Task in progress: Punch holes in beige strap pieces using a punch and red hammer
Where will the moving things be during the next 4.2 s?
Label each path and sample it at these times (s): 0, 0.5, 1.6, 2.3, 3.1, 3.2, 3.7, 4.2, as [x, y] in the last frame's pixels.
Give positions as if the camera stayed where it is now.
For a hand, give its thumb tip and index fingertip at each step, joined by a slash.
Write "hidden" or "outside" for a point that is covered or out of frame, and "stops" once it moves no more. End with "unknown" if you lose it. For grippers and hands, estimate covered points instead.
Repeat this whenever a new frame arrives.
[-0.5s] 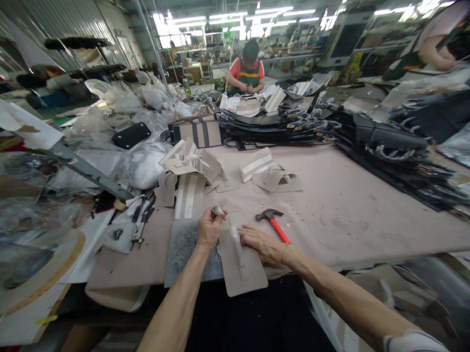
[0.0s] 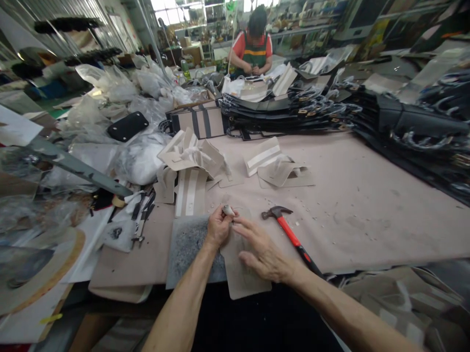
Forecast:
red and black claw hammer: [295, 241] [295, 241] [274, 219] [281, 226] [298, 242] [298, 242] [298, 242] [294, 237]
metal hole punch: [228, 211] [230, 211] [235, 216] [235, 216] [189, 189] [198, 193] [229, 212] [230, 211]
beige strap piece with handle: [244, 259] [243, 260] [245, 260] [245, 260] [252, 254] [251, 257] [245, 259] [246, 258]
left hand: [235, 213]/[232, 211] [236, 214]/[234, 213] [237, 220]/[240, 220] [237, 221]/[241, 219] [202, 191]/[197, 187] [208, 195]/[202, 190] [236, 214]/[233, 211] [236, 214]/[235, 212]
right hand: [244, 253]/[234, 235] [240, 261]/[233, 247] [269, 220]/[273, 226] [277, 228]/[281, 232] [251, 242]/[246, 235] [244, 239]/[247, 232] [235, 236]/[240, 229] [289, 237]/[294, 235]

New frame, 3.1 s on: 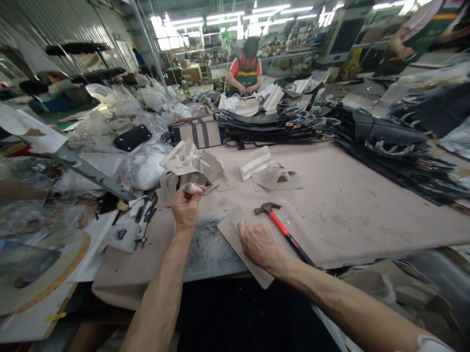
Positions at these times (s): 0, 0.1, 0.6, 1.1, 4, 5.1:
metal hole punch: [192, 189] [200, 192] [227, 212] [228, 211] hidden hidden
left hand: [204, 190]/[200, 188] [208, 194]/[204, 189] [233, 214]/[230, 211] [233, 214]/[232, 212] unknown
right hand: [247, 236]/[242, 231] [241, 234]/[243, 229] [232, 232]/[237, 227] [282, 234]/[286, 233] unknown

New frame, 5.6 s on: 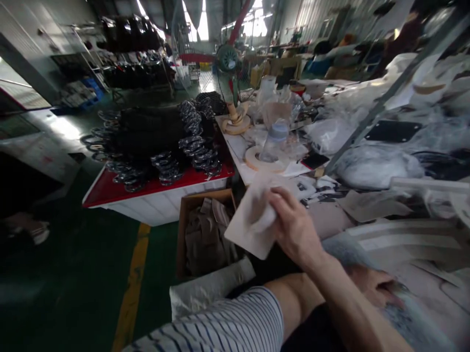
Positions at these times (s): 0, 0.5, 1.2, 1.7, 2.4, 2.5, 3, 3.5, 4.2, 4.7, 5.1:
metal hole punch: hidden hidden [424, 280] [422, 281] outside outside outside outside outside outside outside
right hand: [281, 218]/[270, 197] [394, 290]/[384, 277] outside outside outside/[428, 346] outside/[442, 351] outside outside outside outside outside

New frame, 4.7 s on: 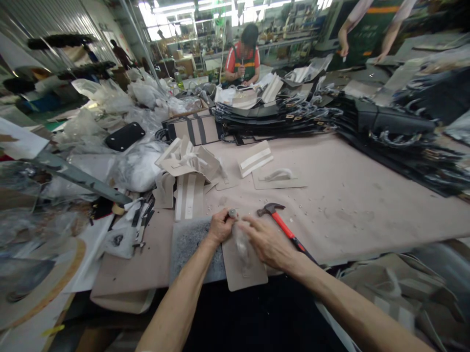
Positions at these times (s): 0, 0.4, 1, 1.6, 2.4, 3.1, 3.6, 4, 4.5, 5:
red and black claw hammer: [291, 236] [291, 236] [291, 236] [291, 236] [291, 236] [290, 239] [273, 232] [272, 236] [287, 235] [298, 243]
metal hole punch: [233, 214] [204, 196] [208, 201] [233, 209] [235, 216] [237, 221] [238, 223] [238, 225] [238, 222] [195, 197]
beige strap piece with handle: [244, 253] [236, 240] [243, 245] [249, 261] [249, 264] [247, 264] [247, 264] [247, 264] [247, 264] [238, 247]
left hand: [236, 218]/[238, 216] [215, 197]/[211, 196] [218, 204]/[214, 201] [240, 211]/[237, 209] [241, 220]/[238, 216] [240, 224]/[242, 223] [239, 226]/[242, 226] [239, 226]/[242, 226] [239, 226]/[242, 226] [204, 195]/[199, 194]
right hand: [255, 239]/[244, 229] [248, 236]/[244, 233] [241, 234]/[243, 228] [242, 231]/[243, 224] [241, 239]/[239, 231] [287, 240]/[289, 240] [271, 230]/[279, 237] [271, 230]/[278, 238] [277, 239]/[272, 226] [253, 243]/[247, 242]

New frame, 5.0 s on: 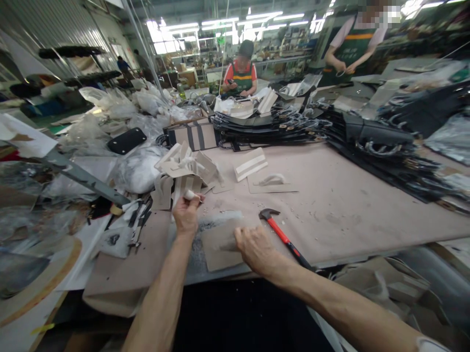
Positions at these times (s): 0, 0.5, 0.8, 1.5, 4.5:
metal hole punch: [192, 197] [223, 210] [225, 210] [224, 213] hidden
beige strap piece with handle: [231, 244] [241, 253] [239, 255] [240, 254] hidden
left hand: [200, 194]/[196, 195] [230, 215]/[229, 211] stops
right hand: [245, 241]/[240, 240] [239, 234]/[241, 232] [234, 235]/[235, 237] [284, 239]/[288, 241] [111, 346]/[120, 326]

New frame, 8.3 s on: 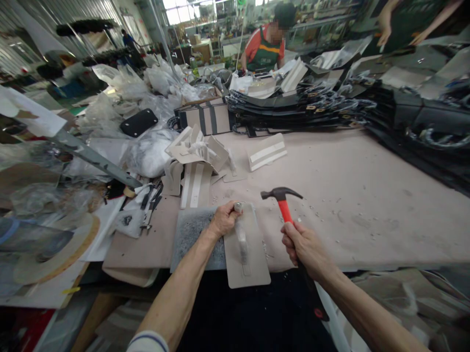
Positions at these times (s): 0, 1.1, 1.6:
red and black claw hammer: [293, 238] [270, 224] [293, 224]
right hand: [285, 222]/[284, 232] [264, 224]/[269, 228] [277, 222]/[275, 210]

